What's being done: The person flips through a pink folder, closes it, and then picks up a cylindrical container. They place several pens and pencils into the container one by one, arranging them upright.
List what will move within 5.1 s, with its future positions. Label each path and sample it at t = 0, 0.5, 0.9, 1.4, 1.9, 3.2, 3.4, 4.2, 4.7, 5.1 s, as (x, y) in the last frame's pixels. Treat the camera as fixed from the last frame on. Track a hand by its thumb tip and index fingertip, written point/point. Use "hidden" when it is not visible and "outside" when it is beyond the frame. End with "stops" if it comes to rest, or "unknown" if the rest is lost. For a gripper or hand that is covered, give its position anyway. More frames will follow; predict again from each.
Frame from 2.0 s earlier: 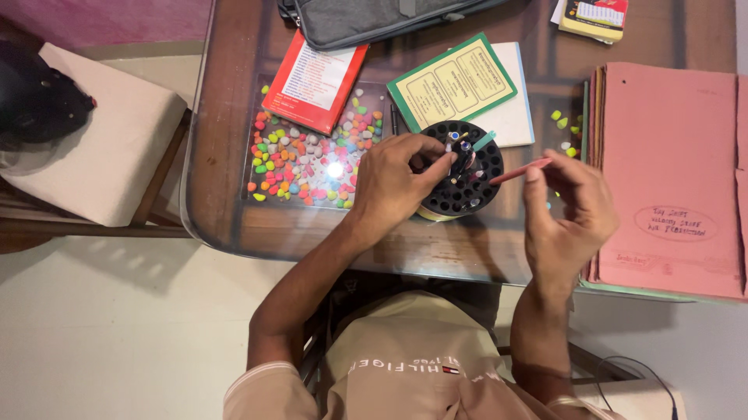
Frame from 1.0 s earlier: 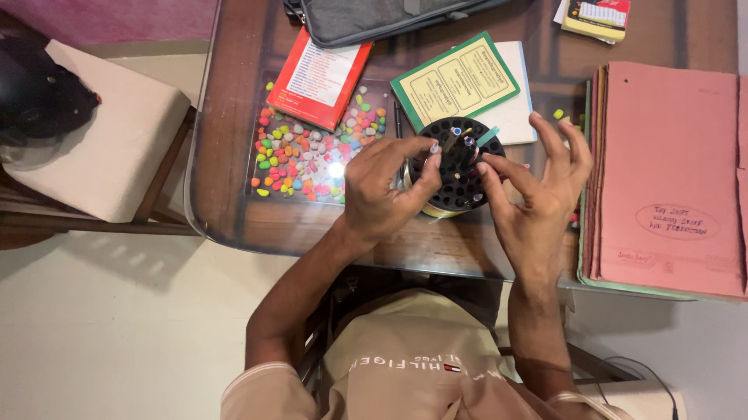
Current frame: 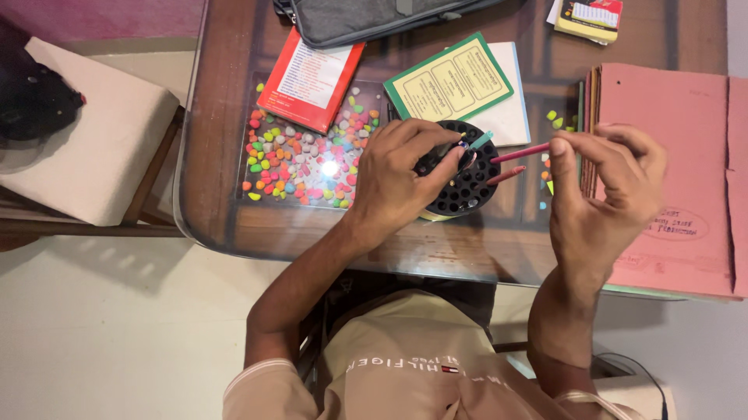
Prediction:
pink pen: (522, 153) (506, 157) stops
teal pen: (480, 141) (480, 141) (480, 141) (480, 141) (483, 141) (530, 136) (529, 139) (518, 146) (509, 151) (509, 151)
gray pen with shiny blue end: (463, 147) (463, 147) (463, 147) (463, 147) (463, 147) (463, 147) (463, 147) (473, 149) (534, 171) (503, 185)
slim pen with pale tip: (427, 165) (424, 172) (421, 179) (421, 179) hidden hidden hidden hidden hidden hidden
dark pen: (465, 159) (473, 154) (424, 132) (404, 120) (422, 151) hidden hidden hidden hidden hidden
left hand: (457, 154)/(454, 139) (473, 163)/(469, 145) (412, 127)/(404, 104) (410, 127)/(398, 108) (427, 157)/(424, 144) (451, 157)/(459, 138) (455, 158)/(456, 139) (470, 145)/(466, 130) (460, 143)/(460, 124) (463, 142)/(460, 125)
right hand: (553, 141)/(562, 137) (539, 146)/(543, 133) (538, 141)/(545, 125) (499, 143)/(510, 125) (493, 148)/(500, 128) (571, 132)/(580, 126) (563, 135)/(573, 127) (468, 157)/(479, 134) (513, 170)/(529, 161) (495, 186)/(515, 165)

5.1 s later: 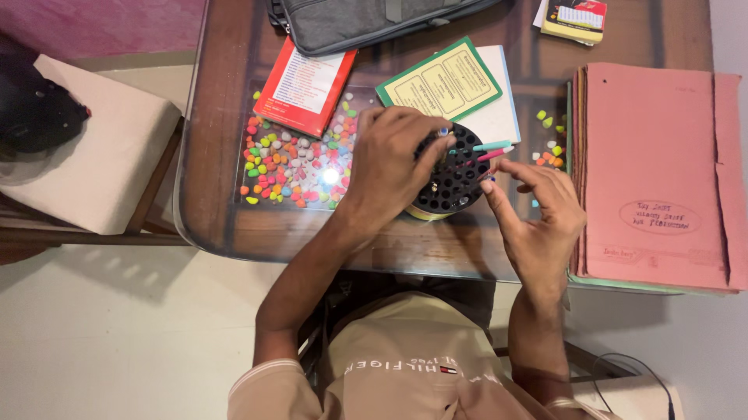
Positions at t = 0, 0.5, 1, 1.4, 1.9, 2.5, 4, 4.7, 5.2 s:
white pen with blue end: (443, 133) (471, 207) (455, 211) stops
yellow and black pen: (434, 187) (435, 187) (437, 187) (438, 187) (443, 183) (433, 179) (423, 199) stops
olive-gold pencil: (448, 135) (448, 135) (448, 135) (451, 136) (446, 137) (482, 138) (438, 155) (454, 192) (444, 205)
left hand: (451, 141)/(448, 125) (476, 217)/(478, 192) (462, 195)/(456, 169) (430, 198)/(436, 187) (436, 197)/(439, 180) (428, 191)/(431, 174) (415, 188)/(406, 179) (408, 178)/(401, 170) (390, 121)/(371, 126)
right hand: (485, 183)/(503, 162) (498, 179)/(514, 163) (503, 170)/(513, 161) (457, 146)/(461, 121) (455, 145)/(457, 125) (509, 145)/(519, 141) (458, 135)/(462, 122) (483, 196)/(489, 181) (460, 211)/(459, 188)

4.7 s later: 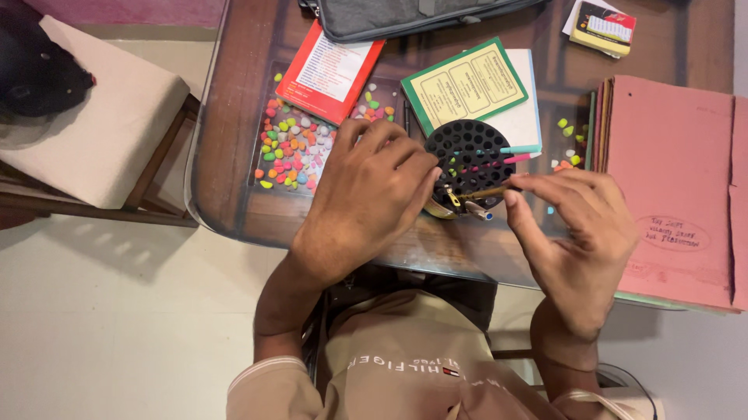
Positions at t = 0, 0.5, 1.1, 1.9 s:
olive-gold pencil: (486, 192) (471, 204) stops
black pen: (406, 117) (406, 117) (429, 61) (502, 147)
left hand: (438, 175)/(431, 167) (410, 116)/(390, 121) (430, 97)/(418, 91) (431, 131)/(436, 113)
right hand: (512, 198)/(521, 183) (485, 212)/(487, 189) (533, 170)/(534, 165) (517, 148)/(534, 130)

